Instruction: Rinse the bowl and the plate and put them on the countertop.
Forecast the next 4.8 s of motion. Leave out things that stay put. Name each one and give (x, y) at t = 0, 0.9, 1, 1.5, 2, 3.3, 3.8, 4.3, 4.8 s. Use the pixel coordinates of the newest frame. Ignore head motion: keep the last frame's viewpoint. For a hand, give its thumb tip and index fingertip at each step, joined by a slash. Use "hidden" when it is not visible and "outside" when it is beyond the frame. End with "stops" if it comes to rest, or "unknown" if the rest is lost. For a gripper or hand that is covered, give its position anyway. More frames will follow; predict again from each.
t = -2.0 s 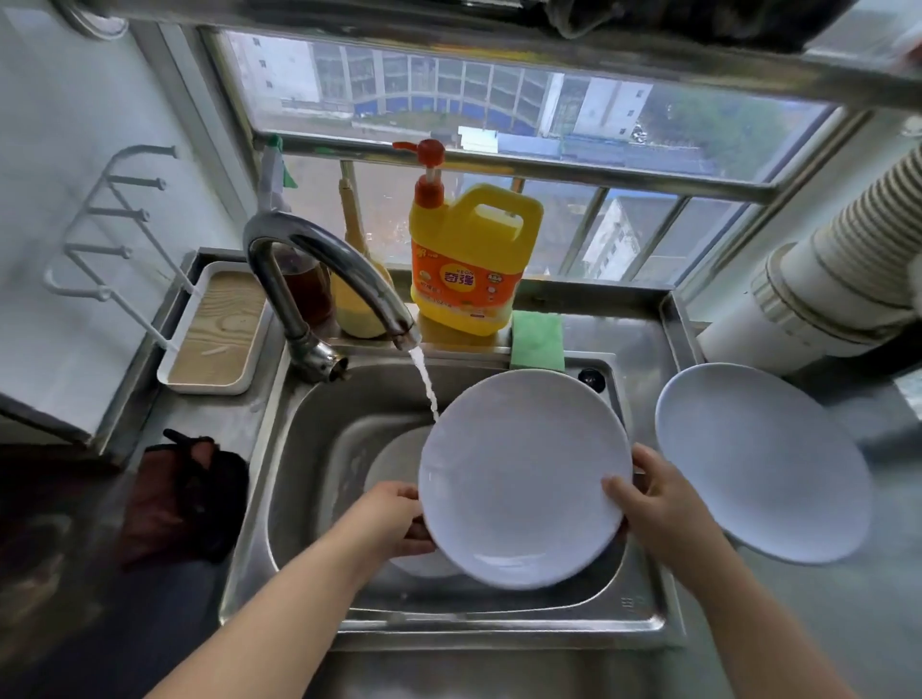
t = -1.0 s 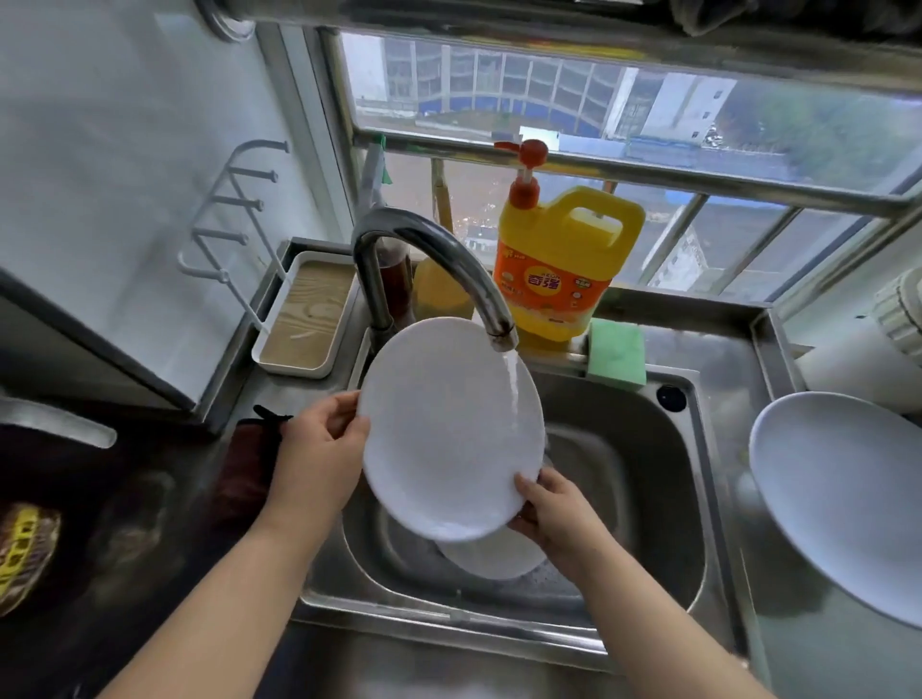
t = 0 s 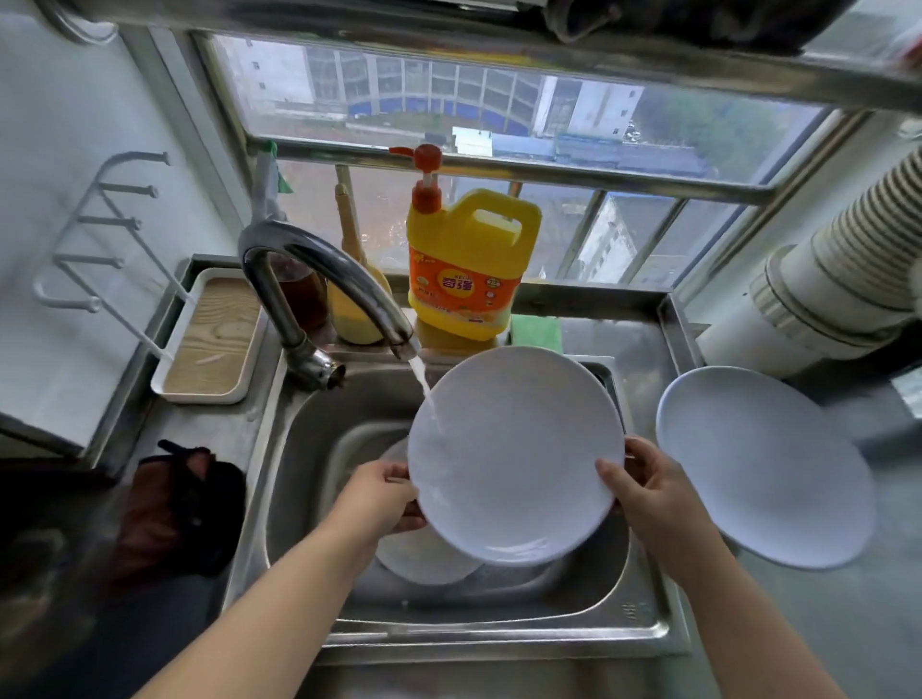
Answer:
white plate: (516, 454) (356, 448) (360, 458) (458, 479) (470, 468) (391, 459) (452, 472) (474, 461) (413, 453)
left hand: (416, 490)/(425, 482) (252, 477)/(255, 455) (255, 491)/(259, 471) (355, 479)/(356, 485) (375, 468)/(391, 463) (288, 473)/(301, 457) (364, 490)/(373, 472) (385, 468)/(396, 458) (321, 481)/(330, 466)
right hand: (594, 460)/(589, 447) (453, 457)/(438, 459) (460, 458)/(443, 472) (521, 503)/(510, 502) (552, 467)/(539, 442) (498, 469)/(470, 461) (531, 485)/(514, 480) (562, 480)/(544, 472) (500, 448)/(481, 443)

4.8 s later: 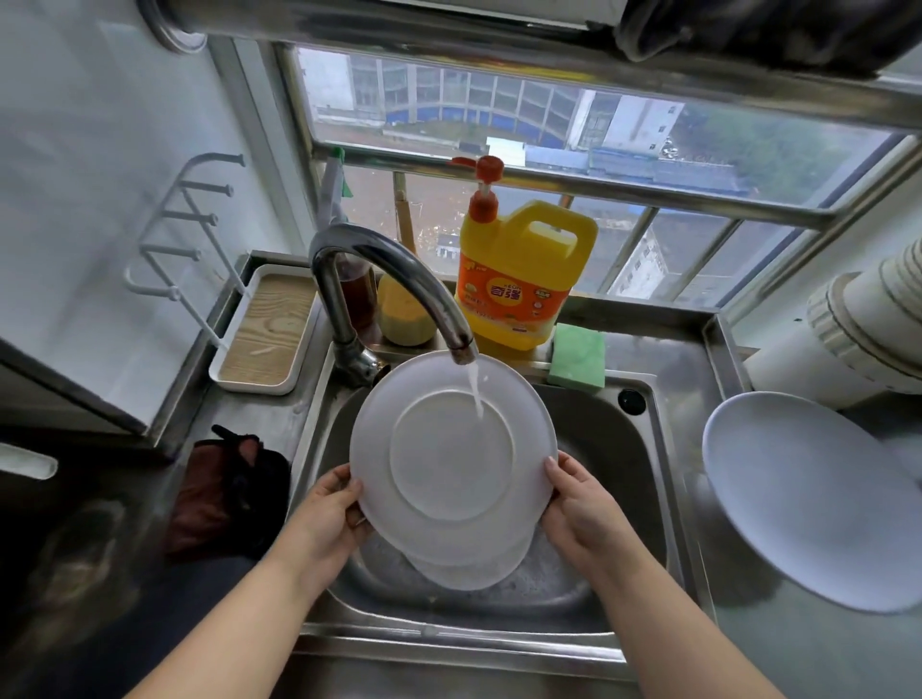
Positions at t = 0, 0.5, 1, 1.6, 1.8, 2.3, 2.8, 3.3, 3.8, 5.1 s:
white plate: (452, 457) (478, 480) (476, 459) (501, 469) (538, 485) (580, 516) (734, 511) (808, 492) stops
white plate: (470, 574) (470, 574) (470, 574) (470, 574) (470, 574) (470, 574) (470, 574) (470, 574) (470, 574) (472, 488)
left hand: (364, 477)/(374, 463) (412, 447)/(433, 484) (403, 480)/(405, 449) (410, 472)/(427, 460) (435, 502)/(450, 488) (484, 553)/(500, 559) (620, 441)/(638, 444) (567, 493)/(580, 496) (538, 490)/(548, 495) (396, 508)/(405, 503)
right hand: (543, 459)/(523, 452) (528, 504)/(521, 512) (566, 490)/(579, 457) (591, 477)/(584, 470) (627, 478)/(621, 479) (689, 458)/(686, 485) (859, 566)/(847, 584) outside outside (529, 524)/(524, 527)

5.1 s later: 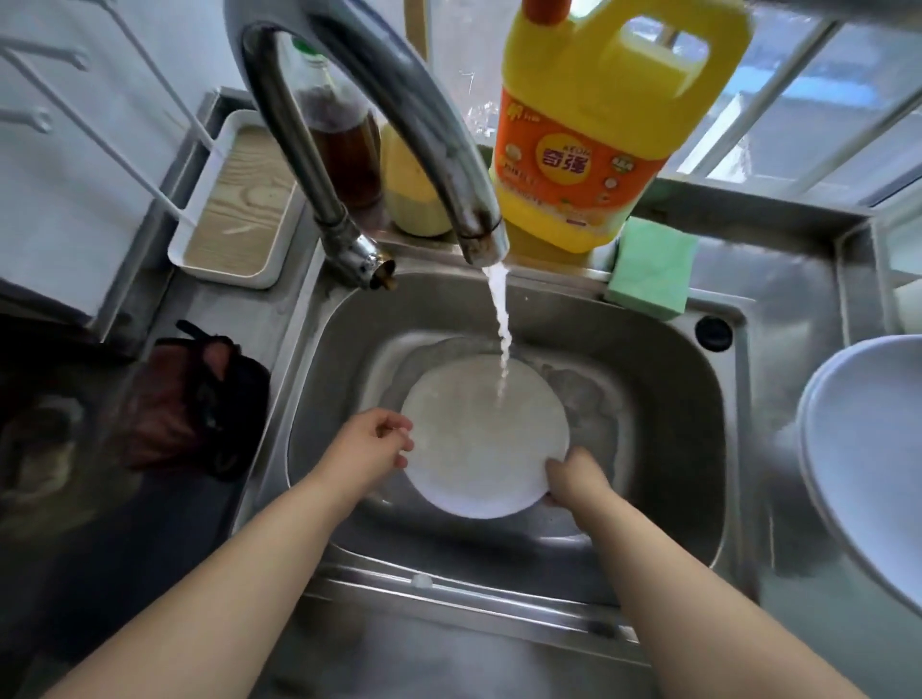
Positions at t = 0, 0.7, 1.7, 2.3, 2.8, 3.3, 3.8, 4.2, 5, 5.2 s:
white plate: (484, 435) (550, 417) (479, 428) (653, 442) (551, 348) (435, 416) (619, 473) (539, 462) (554, 383) (549, 388)
left hand: (397, 434)/(409, 429) (432, 401)/(456, 421) (370, 407)/(384, 413) (487, 464)/(512, 461) (414, 343)/(423, 317) (300, 384)/(313, 353) (454, 414)/(459, 412) (460, 416)/(482, 416) (489, 378)/(507, 363) (471, 380)/(489, 362)
right hand: (553, 462)/(546, 464) (634, 465)/(630, 455) (574, 459)/(563, 473) (774, 464)/(788, 474) (629, 425)/(626, 416) (516, 442)/(511, 444) (682, 457)/(686, 476) (634, 524)/(623, 464) (629, 480)/(595, 473) (632, 488)/(603, 479)

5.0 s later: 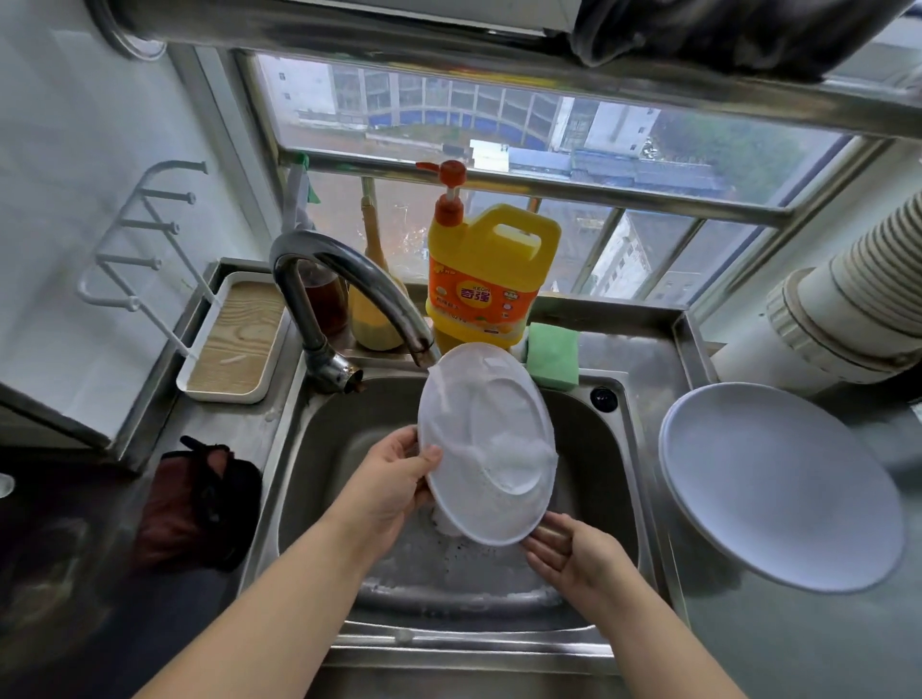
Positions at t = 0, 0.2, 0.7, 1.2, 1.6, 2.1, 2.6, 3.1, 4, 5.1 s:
white plate: (487, 442) (479, 444) (419, 469) (425, 461) (448, 458) (453, 461) (497, 450) (526, 452) (471, 438) (533, 478)
left hand: (440, 444)/(452, 432) (428, 448)/(439, 433) (365, 470)/(383, 458) (346, 457)/(368, 447) (352, 436)/(352, 409) (357, 489)/(357, 486) (408, 450)/(426, 451) (427, 485)/(435, 474) (387, 507)/(385, 477) (440, 536)/(459, 530)
right hand: (561, 519)/(536, 520) (564, 526)/(545, 525) (550, 502)/(534, 500) (515, 426)/(502, 420) (512, 420)/(502, 444) (497, 453)/(493, 456) (541, 496)/(534, 473) (583, 503)/(578, 464) (574, 541)/(539, 488) (608, 484)/(623, 486)

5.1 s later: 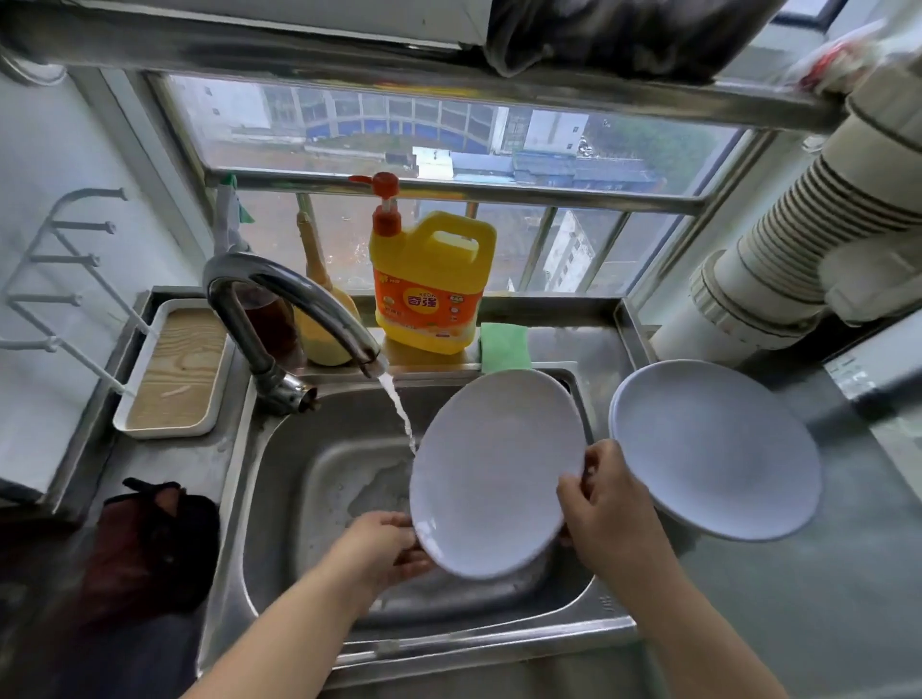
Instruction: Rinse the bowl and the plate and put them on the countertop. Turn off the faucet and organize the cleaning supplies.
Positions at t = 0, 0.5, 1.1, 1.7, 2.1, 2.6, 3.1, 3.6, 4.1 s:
white plate: (498, 473) (508, 455) (692, 459) (696, 448) (703, 457) (693, 448) stops
left hand: (410, 542)/(428, 533) (468, 526)/(481, 517) (609, 472)/(615, 462) (628, 465)/(617, 421) (643, 473)/(630, 434) (522, 477)/(527, 467) (312, 543)/(318, 530) (279, 489)/(280, 483) (302, 378)/(328, 400)
right hand: (562, 468)/(576, 468) (559, 471)/(575, 475) (804, 513)/(806, 514) (799, 502)/(833, 483) (790, 501)/(812, 496) (643, 453)/(648, 440) (452, 518)/(452, 510) (427, 466)/(415, 469) (449, 494)/(437, 496)

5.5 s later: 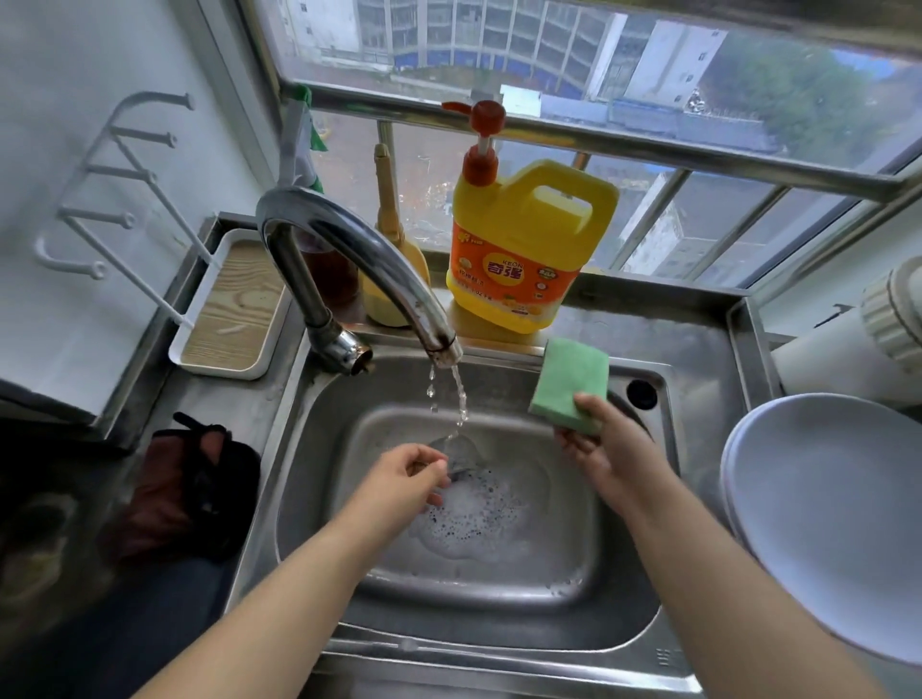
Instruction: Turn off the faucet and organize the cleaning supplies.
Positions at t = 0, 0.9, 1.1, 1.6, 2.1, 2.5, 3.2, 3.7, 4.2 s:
green sponge: (571, 385) (473, 481) (448, 493) (328, 466) (213, 331) (224, 333) stops
yellow detergent jug with red pump: (524, 248) (524, 248) (524, 248) (524, 248) (524, 248) (524, 248) (516, 251) (501, 260) (502, 261)
left hand: (440, 461)/(447, 461) (463, 515)/(453, 492) (437, 526)/(415, 493) (272, 482)/(270, 470) (136, 467)/(140, 453) (239, 447)/(240, 441) (345, 371)/(355, 367) (285, 121)/(284, 119) (400, 232)/(407, 204)
right hand: (569, 403)/(567, 402) (475, 451)/(451, 459) (430, 509)/(427, 496) (326, 476)/(343, 457) (206, 338)/(249, 335) (322, 428)/(320, 421) (549, 202)/(570, 160) (535, 202)/(538, 181) (535, 202)/(544, 179)

